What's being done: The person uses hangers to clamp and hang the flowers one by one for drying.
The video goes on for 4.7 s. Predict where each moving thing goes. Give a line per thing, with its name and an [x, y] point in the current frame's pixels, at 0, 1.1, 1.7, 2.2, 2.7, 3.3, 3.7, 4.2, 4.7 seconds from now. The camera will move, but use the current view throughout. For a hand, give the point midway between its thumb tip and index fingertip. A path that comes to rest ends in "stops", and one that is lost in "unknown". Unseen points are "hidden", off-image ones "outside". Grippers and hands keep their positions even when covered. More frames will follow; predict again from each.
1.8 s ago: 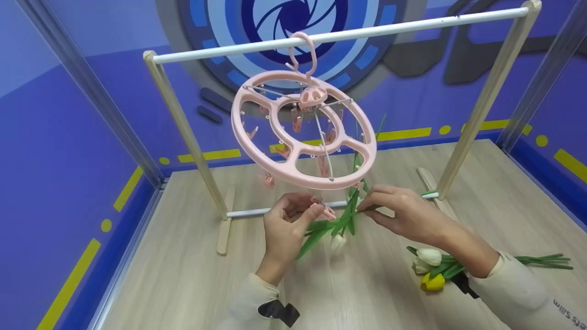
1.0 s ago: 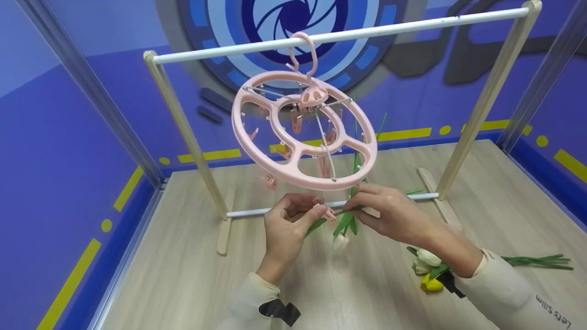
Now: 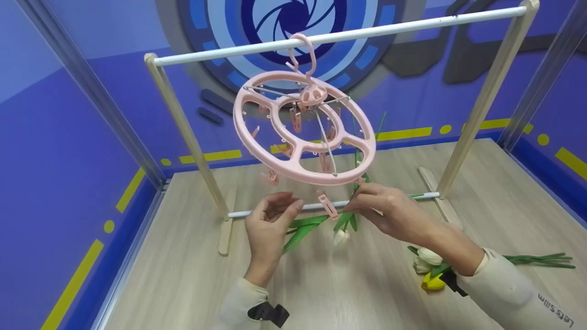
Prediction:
pink tulip: [334, 215] [334, 212] [338, 207] [348, 201] [352, 191] stops
white tulip: [446, 267] [446, 267] [446, 267] [446, 267] [446, 267] [446, 267] [446, 267] [446, 267] [460, 254]
left hand: [299, 203] [281, 181] [279, 182] [292, 192] [303, 198] [311, 199] stops
right hand: [350, 216] [354, 215] [358, 214] [358, 216] [386, 220] [440, 223] [467, 238] [486, 250] [492, 258]

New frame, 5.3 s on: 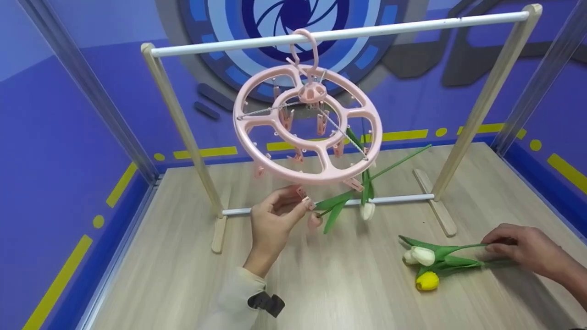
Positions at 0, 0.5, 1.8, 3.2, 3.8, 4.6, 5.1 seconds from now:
pink round clip hanger: [308, 122] [308, 122] [307, 124] [307, 125] [308, 124] [292, 125] [298, 122]
white tulip: [460, 247] [457, 232] [379, 228] [341, 207] [344, 206] [338, 210] [339, 213]
left hand: [309, 199] [310, 199] [314, 199] [322, 200] [323, 200] [299, 190] [278, 178]
right hand: [486, 250] [480, 238] [396, 227] [351, 210] [349, 210] [351, 212] [353, 213]

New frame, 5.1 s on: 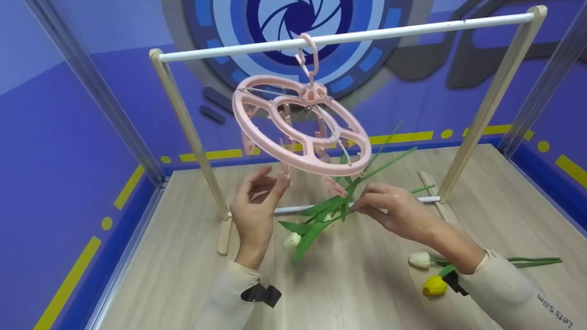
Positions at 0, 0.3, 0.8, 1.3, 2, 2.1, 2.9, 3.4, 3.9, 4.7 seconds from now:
white tulip: [343, 214] [344, 215] [341, 211] [342, 206] [340, 207] [340, 208] [338, 210] [335, 212] [335, 211] [330, 211]
left hand: [283, 180] [292, 182] [296, 187] [320, 199] [322, 200] [323, 200] [325, 202] [325, 201] [324, 199] [264, 172]
right hand: [358, 215] [357, 214] [358, 213] [355, 209] [352, 211] [352, 211] [349, 215] stops

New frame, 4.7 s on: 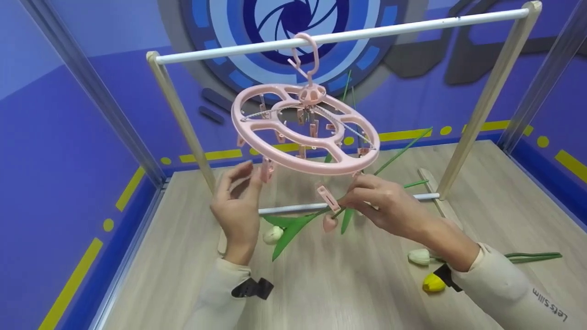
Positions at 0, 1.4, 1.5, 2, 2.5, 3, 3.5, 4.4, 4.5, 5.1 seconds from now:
white tulip: [328, 209] [338, 203] [339, 202] [347, 194] [358, 190] stops
left hand: [262, 172] [280, 172] [282, 173] [295, 186] [306, 195] stops
right hand: [345, 212] [360, 206] [361, 205] [366, 201] [367, 205] [391, 208] [425, 212] [470, 227] [473, 232] [486, 255]

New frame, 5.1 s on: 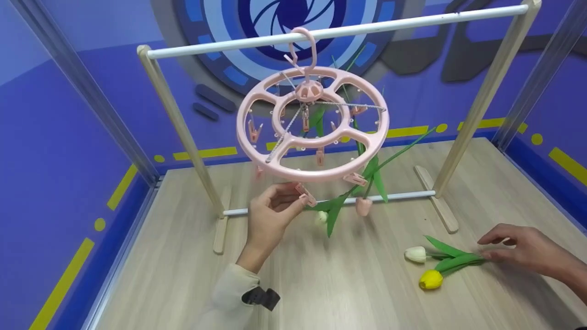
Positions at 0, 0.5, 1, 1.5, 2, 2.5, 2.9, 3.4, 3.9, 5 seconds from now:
white tulip: [464, 256] [466, 256] [466, 248] [455, 237] [428, 234] [390, 227] [365, 222] [350, 215] [340, 213] [337, 213]
left hand: [306, 197] [306, 196] [306, 196] [307, 196] [310, 197] [312, 197] [314, 197] [320, 197] stops
right hand: [482, 252] [491, 262] [490, 253] [474, 241] [440, 233] [403, 224] [381, 219] [363, 215] [350, 212] [343, 212]

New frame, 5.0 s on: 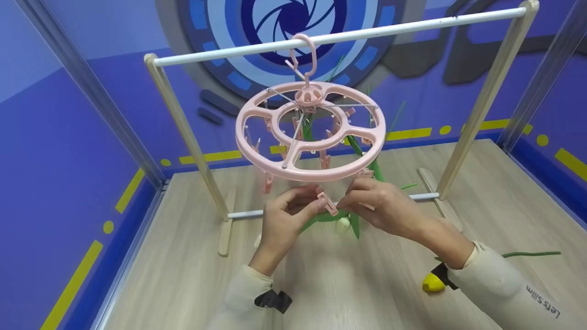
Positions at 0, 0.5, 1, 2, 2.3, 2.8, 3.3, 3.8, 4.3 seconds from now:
white tulip: [335, 214] [330, 209] [329, 209] [335, 207] [336, 205] [342, 197] [354, 194] [361, 190] [361, 190]
left hand: [324, 198] [283, 187] [269, 179] [275, 184] [274, 181] [288, 190] [299, 198] [310, 203] [312, 204]
right hand: [345, 214] [346, 212] [350, 211] [357, 211] [358, 208] [365, 204] [366, 203] [382, 211] [424, 216]

